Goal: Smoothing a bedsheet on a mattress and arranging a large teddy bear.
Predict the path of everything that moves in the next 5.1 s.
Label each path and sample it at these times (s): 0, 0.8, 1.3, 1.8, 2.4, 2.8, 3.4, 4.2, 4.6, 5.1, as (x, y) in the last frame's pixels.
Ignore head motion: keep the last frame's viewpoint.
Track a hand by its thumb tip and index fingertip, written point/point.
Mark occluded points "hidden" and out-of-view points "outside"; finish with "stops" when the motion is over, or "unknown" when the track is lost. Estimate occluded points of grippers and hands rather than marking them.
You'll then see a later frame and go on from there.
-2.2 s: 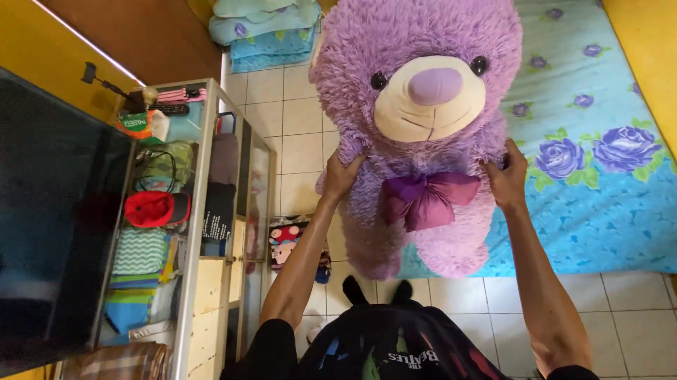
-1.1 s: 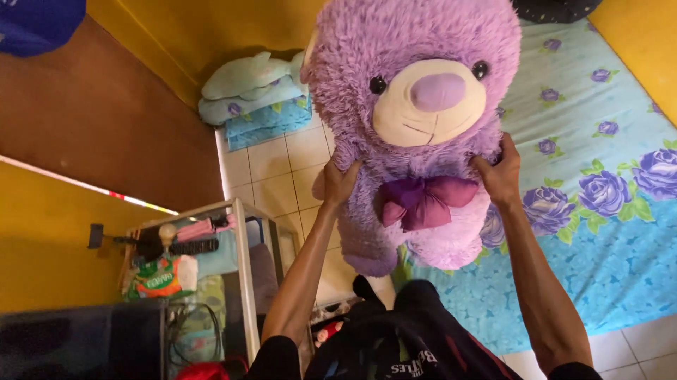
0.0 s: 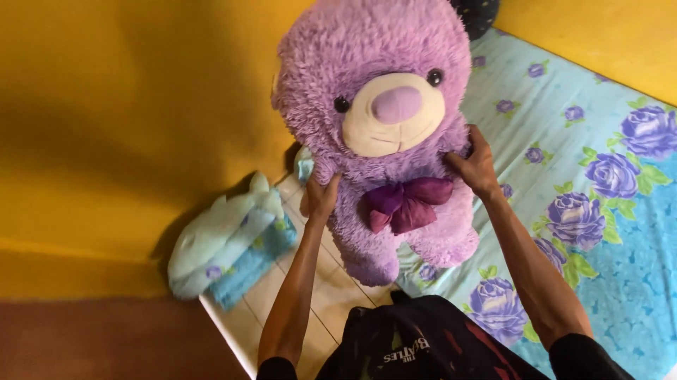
large purple teddy bear: (386, 142) (341, 64) (356, 52) (379, 70) (396, 45) (411, 32) (456, 17) outside outside outside
left hand: (339, 173)/(333, 162) (303, 75)/(303, 68) (323, 66)/(323, 62) (349, 77)/(350, 71) (366, 60)/(366, 57) (380, 43)/(380, 42) (423, 33)/(420, 31) outside outside outside
right hand: (442, 155)/(449, 131) (382, 90)/(401, 79) (396, 77)/(410, 65) (414, 91)/(426, 81) (424, 68)/(434, 61) (444, 54)/(451, 48) (495, 34)/(499, 25) (489, 3)/outside outside outside

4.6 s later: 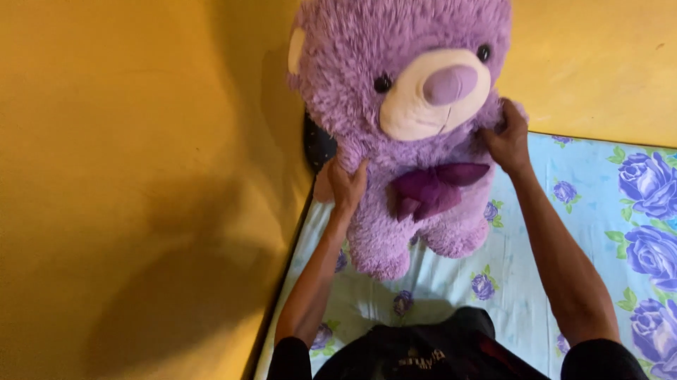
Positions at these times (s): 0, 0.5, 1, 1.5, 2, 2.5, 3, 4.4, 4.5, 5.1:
large purple teddy bear: (410, 132) (463, 70) (416, 61) outside (370, 39) (361, 77) (360, 69) (372, 85) (371, 86) (365, 96)
left hand: (366, 158)/(355, 149) (408, 75)/(385, 63) (379, 95)/(373, 99) (407, 43)/(387, 35) (355, 73)/(344, 74) (338, 101)/(310, 105) (361, 106)/(354, 96) (370, 134)/(355, 110) (368, 133)/(354, 101) (358, 126)/(342, 106)
right hand: (486, 125)/(489, 110) (541, 23)/outside (468, 44)/(479, 18) outside (407, 11)/outside (384, 56)/(385, 30) (399, 60)/(404, 41) (411, 106)/(413, 65) (403, 102)/(401, 58) (386, 102)/(374, 77)

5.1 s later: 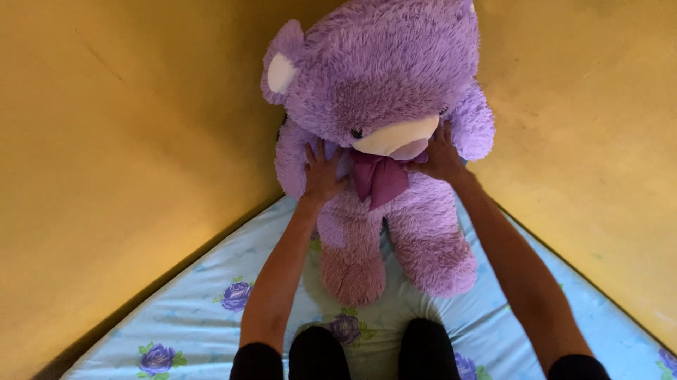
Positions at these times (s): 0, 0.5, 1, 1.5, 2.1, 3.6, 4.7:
large purple teddy bear: (383, 148) (387, 139) (384, 136) (386, 139) (394, 172) (383, 146) (384, 143)
left hand: (349, 179)/(343, 146) (340, 99)/(305, 74) (297, 57)/(269, 37) (303, 33)/(289, 37) (347, 254)/(328, 237) (350, 197)/(323, 189) (342, 178)/(316, 144)
right hand: (399, 171)/(407, 131) (433, 84)/(457, 53) outside outside/(460, 7) (458, 206)/(468, 198) (424, 170)/(442, 159) (429, 158)/(446, 117)

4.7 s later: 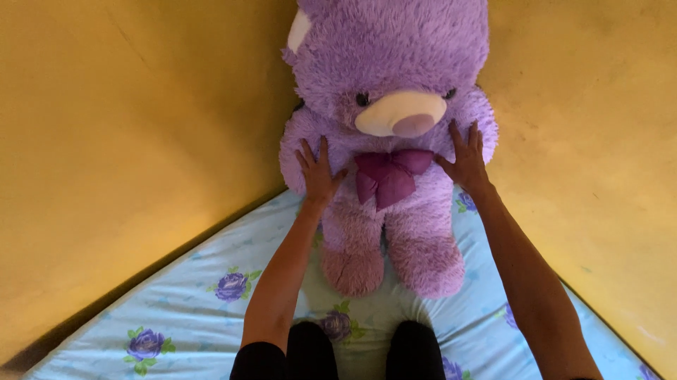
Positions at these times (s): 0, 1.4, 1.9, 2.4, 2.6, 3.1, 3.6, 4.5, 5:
large purple teddy bear: (389, 139) (404, 124) (393, 132) (396, 137) (397, 136) (391, 139) (359, 148) stops
left hand: (346, 171)/(323, 136) (377, 16)/outside (360, 24)/outside (370, 89)/(360, 74) (373, 74)/(362, 68) (352, 63)/(331, 34) (348, 93)/(340, 70) (308, 167)/(320, 144) (282, 276)/(291, 249)
right hand: (431, 157)/(450, 119) (452, 16)/outside (447, 33)/outside (450, 84)/(456, 73) (444, 76)/(455, 70) (433, 70)/(443, 62) (470, 75)/(481, 55) (425, 188)/(449, 171) (369, 321)/(389, 298)

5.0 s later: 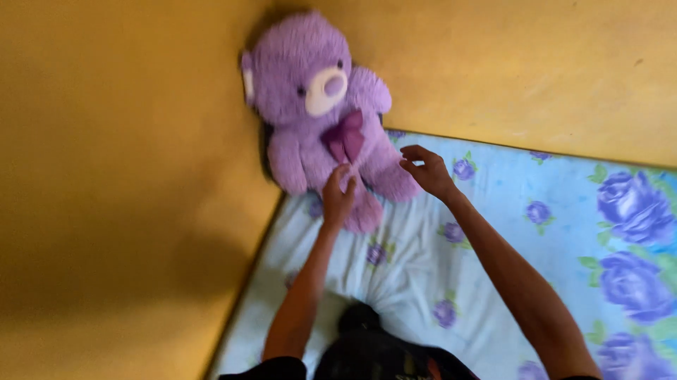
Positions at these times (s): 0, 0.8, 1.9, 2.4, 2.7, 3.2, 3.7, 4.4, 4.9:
blue floral bedsheet: (444, 269) (444, 269) (444, 269) (444, 269) (408, 353) (409, 359) (401, 367) (382, 377) (375, 375)
left hand: (353, 177)/(348, 165) (335, 261)/(328, 251) outside/(343, 376) outside outside outside outside outside outside
right hand: (400, 162)/(401, 150) (361, 221)/(357, 208) (393, 363)/(396, 353) outside outside outside outside outside outside

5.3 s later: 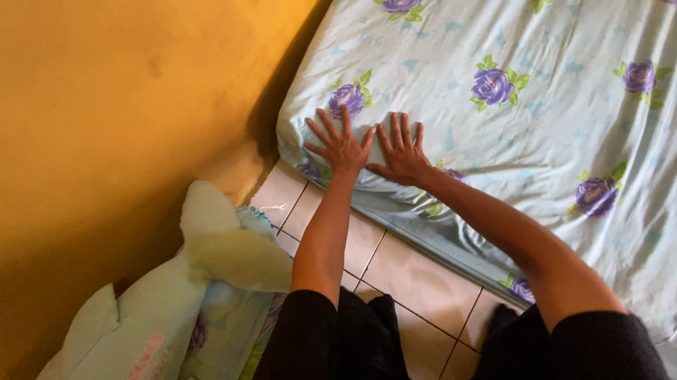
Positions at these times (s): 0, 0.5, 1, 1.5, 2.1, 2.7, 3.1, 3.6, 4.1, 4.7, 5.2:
blue floral bedsheet: (497, 137) (539, 145) (602, 180) (640, 194) (654, 200) (628, 204) (643, 205) (634, 197) (624, 205) (648, 200) (614, 212)
left hand: (372, 132)/(342, 107) (382, 136)/(368, 114) (527, 222)/(527, 206) (516, 240)/(512, 235) (516, 244)/(518, 240) (526, 261)/(528, 261) (561, 242)/(585, 217) (551, 267)/(560, 230) (553, 255)/(569, 222) (553, 265)/(576, 228) (512, 219)/(522, 183)
right hand: (365, 169)/(376, 126) (389, 158)/(397, 138) (535, 235)/(540, 217) (546, 259)/(547, 254) (570, 288)/(575, 283) (568, 297)/(567, 287) (608, 264)/(624, 275) (657, 263)/(657, 274) outside (674, 293)/outside (534, 179)/(540, 176)

